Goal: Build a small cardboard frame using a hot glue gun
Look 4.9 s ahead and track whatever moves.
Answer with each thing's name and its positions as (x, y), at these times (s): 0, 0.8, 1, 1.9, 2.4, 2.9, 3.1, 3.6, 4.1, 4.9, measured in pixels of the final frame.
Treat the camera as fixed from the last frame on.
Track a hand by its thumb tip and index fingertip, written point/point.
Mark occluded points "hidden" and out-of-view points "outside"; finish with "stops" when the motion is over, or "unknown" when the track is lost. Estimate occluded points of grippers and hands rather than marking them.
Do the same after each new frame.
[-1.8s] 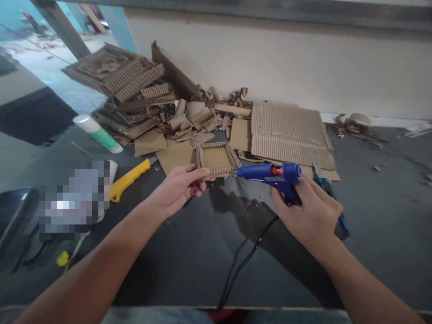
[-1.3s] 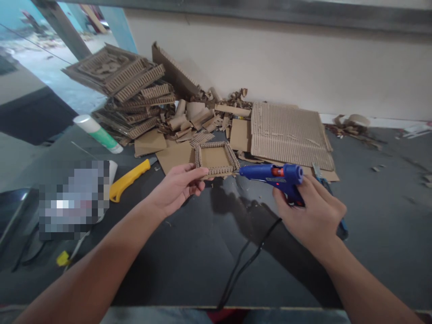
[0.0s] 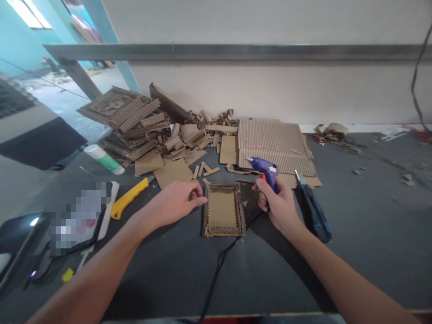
blue hot glue gun: (266, 170) (267, 170) (249, 184) (235, 204) (236, 205) (239, 205) (242, 203) (249, 200) (255, 201) (258, 194)
thin cardboard strip: hidden (245, 171) (225, 176) (220, 190) (222, 190) (222, 190) (222, 191) (221, 190) (221, 192) (225, 203)
left hand: (206, 198)/(201, 201) (243, 171)/(242, 172) (223, 179)/(221, 176) (213, 193)/(215, 189) (216, 196)/(218, 192) (216, 197)/(218, 192) (217, 198)/(218, 194) (215, 197)/(216, 193) (215, 196)/(217, 193) (217, 208)/(224, 204)
right hand: (258, 179)/(260, 181) (259, 180)/(260, 180) (244, 197)/(250, 192) (241, 209)/(243, 203) (246, 207)/(244, 205) (250, 206)/(246, 204) (253, 204)/(251, 204) (260, 202)/(258, 200) (268, 202)/(257, 197) (255, 199)/(259, 194)

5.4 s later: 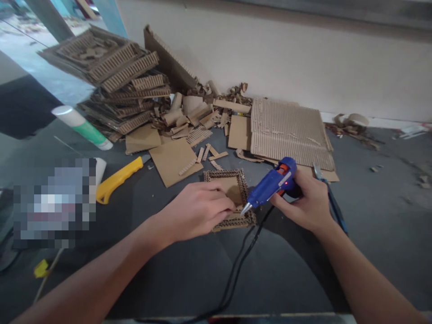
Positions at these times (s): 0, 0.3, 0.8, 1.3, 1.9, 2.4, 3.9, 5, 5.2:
small cardboard frame: (229, 200) (229, 200) (229, 200) (229, 200) (233, 198) (241, 166) (247, 160) (246, 161) (243, 159)
blue hot glue gun: (274, 184) (272, 185) (270, 185) (270, 184) (260, 181) (287, 169) (268, 173) stops
thin cardboard strip: (234, 212) (234, 214) (237, 216) (235, 217) (238, 215) (242, 188) hidden hidden hidden
left hand: (231, 211)/(233, 212) (232, 212)/(232, 216) (234, 216)/(232, 217) (231, 219)/(233, 214) (223, 186)/(200, 207) (232, 196)/(214, 175) (230, 186)/(221, 174) (228, 185)/(218, 176) (226, 183)/(217, 175)
right hand: (272, 191)/(283, 188) (271, 191)/(280, 188) (269, 191)/(276, 188) (268, 192)/(276, 186) (257, 192)/(263, 190) (275, 182)/(272, 165) (266, 182)/(277, 181) (273, 183)/(274, 172) (275, 182)/(275, 177)

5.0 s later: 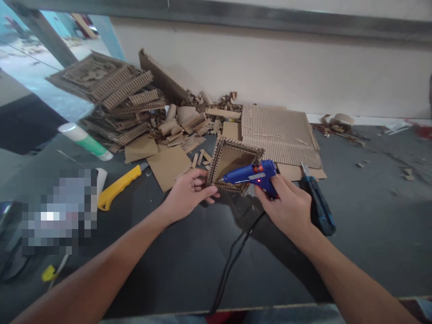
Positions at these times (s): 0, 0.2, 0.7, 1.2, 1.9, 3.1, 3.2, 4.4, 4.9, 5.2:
small cardboard frame: (235, 165) (232, 163) (231, 163) (229, 177) (231, 182) stops
blue hot glue gun: (255, 175) (258, 174) (261, 174) (257, 172) (215, 174) (213, 173) (215, 173) (212, 170) stops
long translucent glue stick: hidden hidden hidden hidden hidden hidden hidden (282, 156) (282, 162) (287, 134)
left hand: (220, 187)/(212, 180) (218, 186)/(210, 178) (218, 186)/(210, 182) (221, 190)/(205, 194) (233, 202)/(220, 190) (225, 196)/(218, 188) (225, 196)/(218, 188) (223, 193)/(217, 184) (222, 192)/(215, 184) (222, 192)/(217, 180)
right hand: (261, 183)/(260, 173) (263, 183)/(262, 178) (255, 182)/(265, 177) (252, 184)/(264, 185) (228, 188)/(216, 188) (312, 143)/(312, 148) (311, 144)/(313, 149) (282, 137)/(283, 142) (279, 159)/(273, 166) (283, 137)/(275, 155)

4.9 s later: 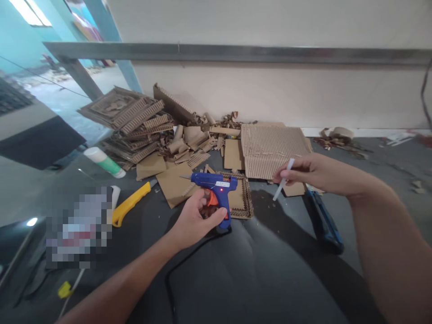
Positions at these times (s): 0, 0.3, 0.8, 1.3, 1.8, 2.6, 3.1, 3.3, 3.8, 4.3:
blue hot glue gun: (217, 186) (217, 186) (219, 187) (221, 187) (221, 189) (223, 191) (223, 190) (223, 190) (223, 191) (224, 195)
long translucent glue stick: (283, 179) (286, 154) (249, 183) (250, 187) (249, 188) (255, 187) (255, 187) (255, 188) (255, 191) (256, 193)
left hand: (228, 209)/(221, 201) (227, 209)/(223, 196) (229, 211)/(225, 197) (229, 212)/(225, 196) (227, 212)/(223, 198) (226, 213)/(223, 201) (227, 214)/(225, 201) (228, 213)/(225, 202) (227, 213)/(226, 199) (225, 214)/(225, 211)
right hand: (280, 177)/(276, 183) (282, 158)/(277, 172) (251, 186)/(246, 193) (250, 190)/(251, 194) (253, 189)/(249, 195) (248, 191)/(253, 189) (248, 191)/(252, 189) (248, 191)/(252, 191) (251, 191)/(251, 196) (257, 191)/(254, 205)

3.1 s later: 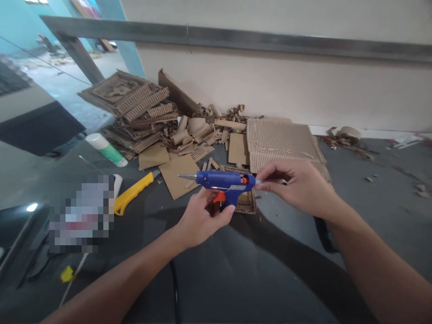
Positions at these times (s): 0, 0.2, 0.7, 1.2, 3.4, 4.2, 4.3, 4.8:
small cardboard frame: (241, 195) (241, 195) (241, 195) (241, 195) (240, 178) (240, 176) (237, 173) (233, 169)
blue hot glue gun: (227, 184) (228, 183) (228, 185) (228, 188) (281, 161) (287, 161) (293, 161) (268, 172)
long translucent glue stick: (262, 182) (262, 183) (262, 185) (264, 187) (307, 181) (315, 156) (324, 156) (319, 144)
left hand: (231, 207)/(229, 194) (232, 207)/(229, 195) (232, 206)/(231, 193) (230, 207)/(229, 204) (229, 199)/(218, 181) (228, 197)/(220, 188) (227, 194)/(218, 186) (225, 192)/(216, 183)
right hand: (255, 185)/(258, 183) (255, 185)/(258, 185) (258, 185)/(257, 190) (265, 185)/(260, 199) (280, 176)/(263, 170) (288, 173)/(277, 176) (288, 175)/(281, 177) (263, 183)/(274, 178)

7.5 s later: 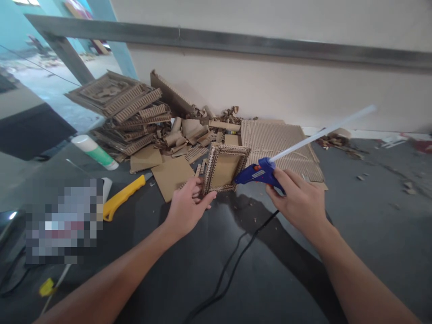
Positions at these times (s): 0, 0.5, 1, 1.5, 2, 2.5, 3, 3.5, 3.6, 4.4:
small cardboard frame: (225, 168) (218, 164) (219, 169) (223, 203) (218, 205) stops
blue hot glue gun: (259, 175) (264, 170) (266, 163) (268, 164) (266, 169) (264, 172) (247, 182) (238, 204) (242, 214) (268, 188)
long translucent glue stick: (322, 134) (348, 135) (303, 154) (295, 158) (289, 155) (292, 152) (282, 152) (258, 159) (253, 163) (291, 147)
left hand: (217, 193)/(208, 188) (214, 187)/(204, 182) (214, 187)/(205, 182) (208, 219)/(200, 222) (200, 174)/(195, 177) (207, 180)/(208, 184) (203, 180)/(212, 172) (205, 184)/(216, 175) (205, 183)/(216, 174) (206, 191)/(218, 182)
right hand: (273, 182)/(269, 171) (268, 180)/(275, 170) (256, 180)/(267, 176) (263, 175)/(267, 178) (256, 183)/(265, 182) (255, 187)/(265, 182) (246, 192)/(254, 185) (239, 213)/(247, 203) (242, 221)/(251, 210) (260, 196)/(268, 188)

